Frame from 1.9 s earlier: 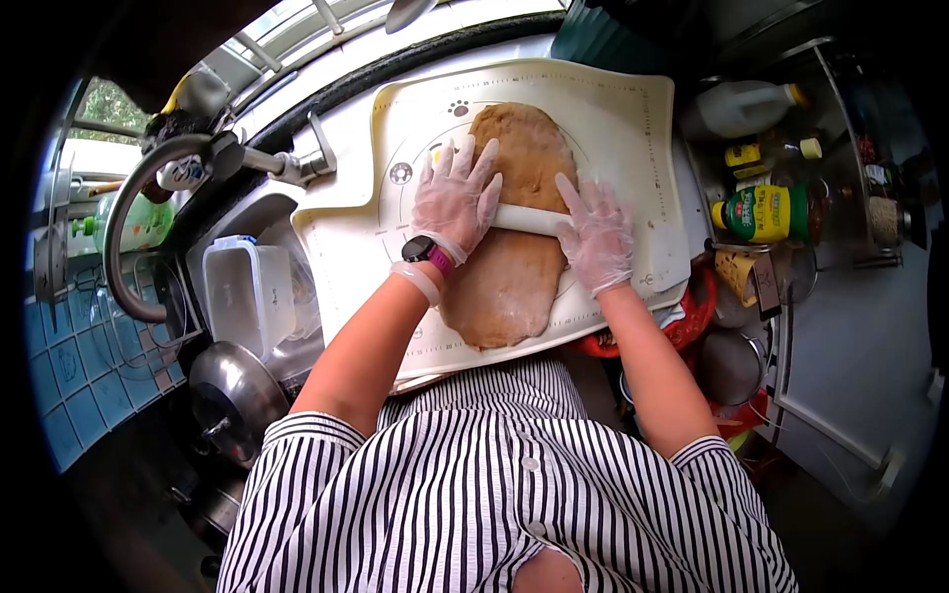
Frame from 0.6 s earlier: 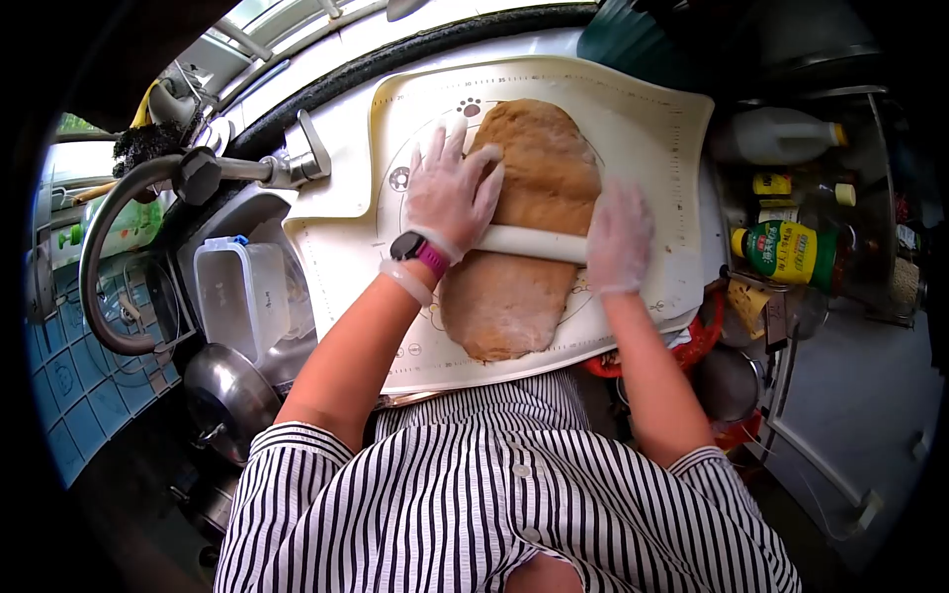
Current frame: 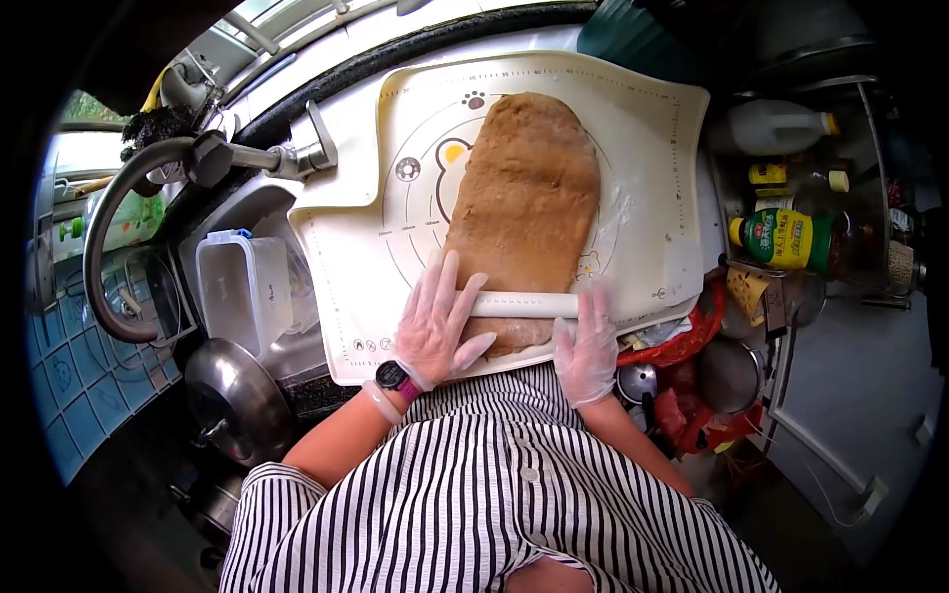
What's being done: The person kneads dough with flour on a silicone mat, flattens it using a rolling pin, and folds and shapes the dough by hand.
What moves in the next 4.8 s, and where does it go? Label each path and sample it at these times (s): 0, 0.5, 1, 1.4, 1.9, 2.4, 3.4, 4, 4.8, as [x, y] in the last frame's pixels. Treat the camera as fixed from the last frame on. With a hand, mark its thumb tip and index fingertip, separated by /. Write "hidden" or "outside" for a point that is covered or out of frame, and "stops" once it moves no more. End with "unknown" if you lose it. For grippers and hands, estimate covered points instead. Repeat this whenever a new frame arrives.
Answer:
brown dough: [522, 219] [522, 219] [522, 219] [522, 219] [522, 219] [521, 223] [498, 255] [499, 294] [458, 280]
white rolling pin: [519, 304] [511, 227] [496, 349] [486, 360] [472, 394] [677, 239] [695, 227] [695, 227] [583, 247]
left hand: [494, 337]/[477, 271] [502, 164]/[480, 107] [467, 300]/[458, 257] [464, 304]/[462, 256] [443, 389]/[426, 343] [457, 259]/[431, 250] [499, 271]/[495, 255] [468, 287]/[470, 270] [419, 321]/[420, 297]
right hand: [554, 326]/[584, 287] [561, 178]/[598, 145] [557, 311]/[582, 265] [543, 309]/[555, 270] [522, 380]/[519, 352] [676, 285]/[696, 259] [541, 253]/[510, 218] [557, 355]/[556, 324] [602, 303]/[608, 244]

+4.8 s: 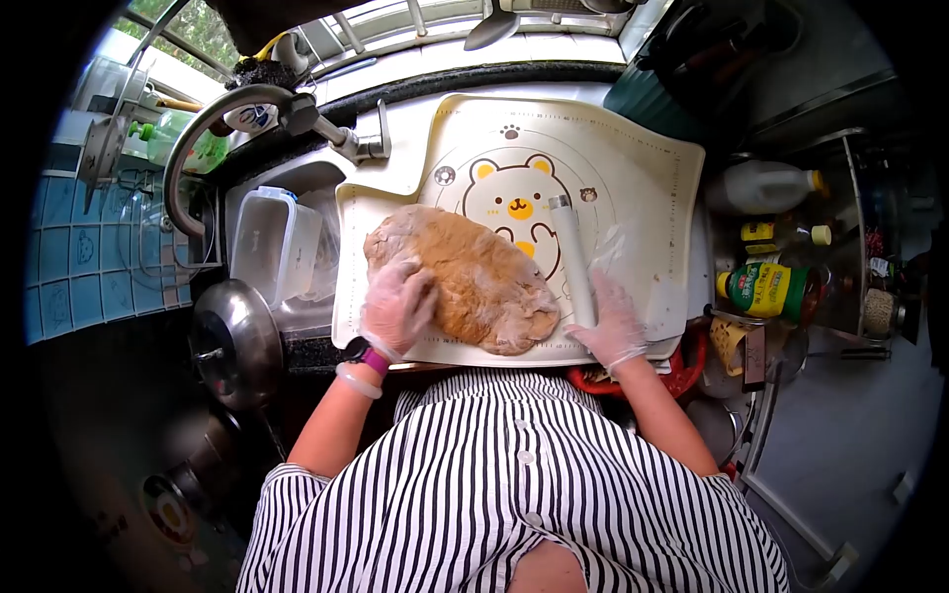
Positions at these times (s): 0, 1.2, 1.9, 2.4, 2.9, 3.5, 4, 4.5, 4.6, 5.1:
brown dough: [466, 279] [460, 279] [517, 272] [515, 267] [505, 259] [498, 260] [509, 256] [521, 260] stops
white rolling pin: [575, 267] [643, 226] stops
left hand: [424, 298]/[430, 277] [411, 240]/[381, 235] [507, 254]/[495, 215] [502, 259]/[486, 212] [497, 254]/[489, 210] [445, 242]/[429, 204] [506, 241]/[502, 198] [467, 231]/[464, 198] [460, 222]/[451, 190] [605, 319]/[618, 281]
right hand: [585, 322]/[599, 270] [504, 284]/[524, 280] [539, 258]/[550, 216] [540, 254]/[553, 219] [496, 242]/[506, 202] [545, 257]/[551, 218] [514, 248]/[525, 205] [577, 234]/[582, 207] [612, 237]/[616, 217] [631, 214]/[630, 210]

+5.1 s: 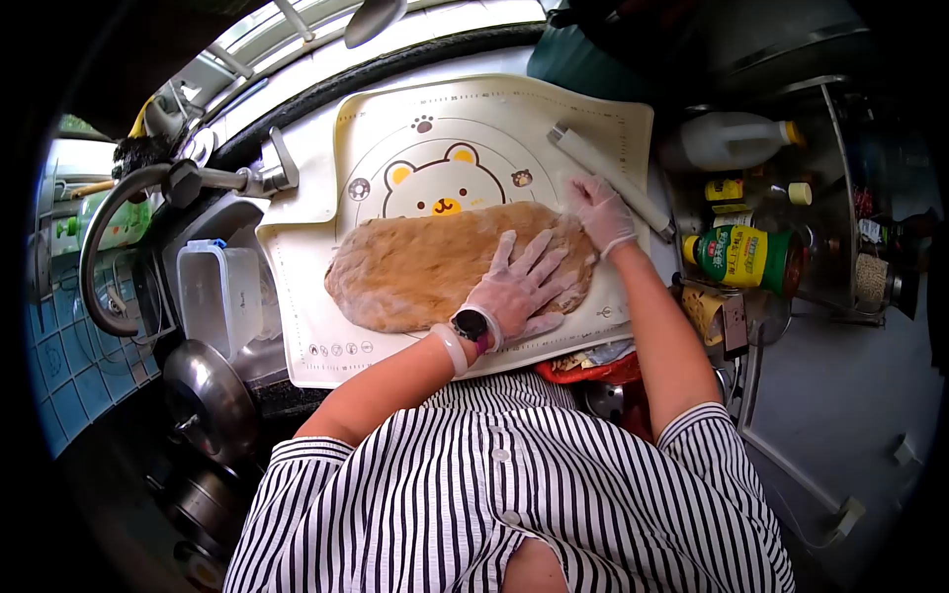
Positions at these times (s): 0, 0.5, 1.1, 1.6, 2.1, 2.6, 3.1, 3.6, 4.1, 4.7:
brown dough: [457, 267] [465, 266] [460, 265] [457, 265] [479, 273] [435, 276] [431, 275] [401, 277] [391, 280] [397, 290]
white rolling pin: [614, 181] [614, 181] [614, 181] [618, 184] [615, 200] stops
left hand: [560, 317]/[569, 272] [581, 328]/[589, 276] [586, 281]/[570, 230] [578, 213]/[569, 209] [480, 240]/[460, 198] [413, 246]/[385, 207] [380, 256]/[356, 221] [349, 263]/[326, 227] [361, 306]/[319, 283] [336, 276]/[318, 272]
right hand: [574, 191]/[574, 185] [558, 226]/[575, 214] [581, 211]/[600, 196] [646, 236]/[659, 213] [509, 246]/[524, 202] [425, 245]/[430, 202] [384, 283]/[386, 227] [378, 289]/[377, 228] [297, 265]/[275, 243] [336, 264]/[340, 241]

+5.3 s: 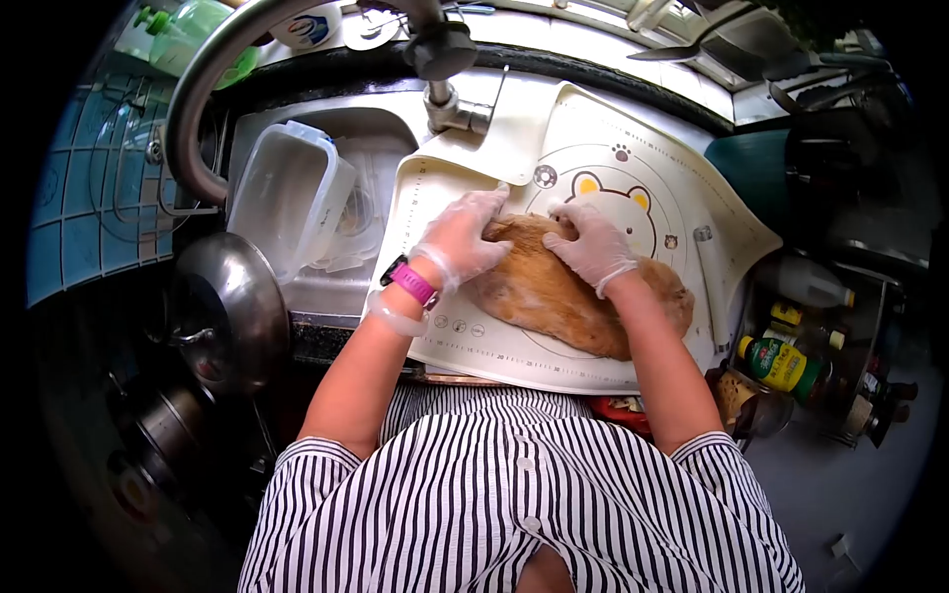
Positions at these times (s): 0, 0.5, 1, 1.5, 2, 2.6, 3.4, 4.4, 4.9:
brown dough: [569, 291] [578, 299] [574, 300] [572, 299] [578, 302] [577, 303] [573, 304] [578, 309] [585, 306]
left hand: [507, 235]/[506, 199] [492, 216]/[508, 204] [496, 219]/[512, 213] [513, 231]/[506, 205] [512, 252]/[521, 240] [505, 258]/[522, 253] [501, 268]/[520, 263] [511, 284]/[536, 271] [584, 280]/[580, 225]
right hand: [547, 241]/[555, 213] [549, 231]/[546, 212] [535, 239]/[528, 224] [546, 237]/[543, 228] [559, 244]/[556, 236] [551, 260]/[555, 235] [562, 265]/[551, 244] [582, 278]/[572, 260] [584, 266]/[566, 241]

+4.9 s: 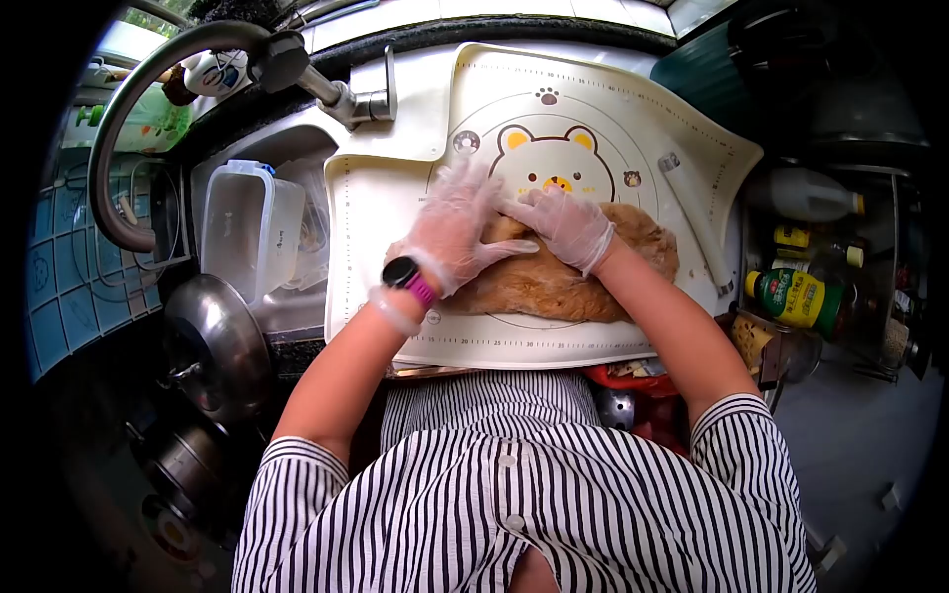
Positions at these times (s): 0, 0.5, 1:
left hand: [523, 240]/[504, 181] [519, 242]/[520, 202] [532, 243]/[573, 220]
right hand: [532, 226]/[506, 204] [571, 213]/[550, 194] [601, 256]/[583, 231]

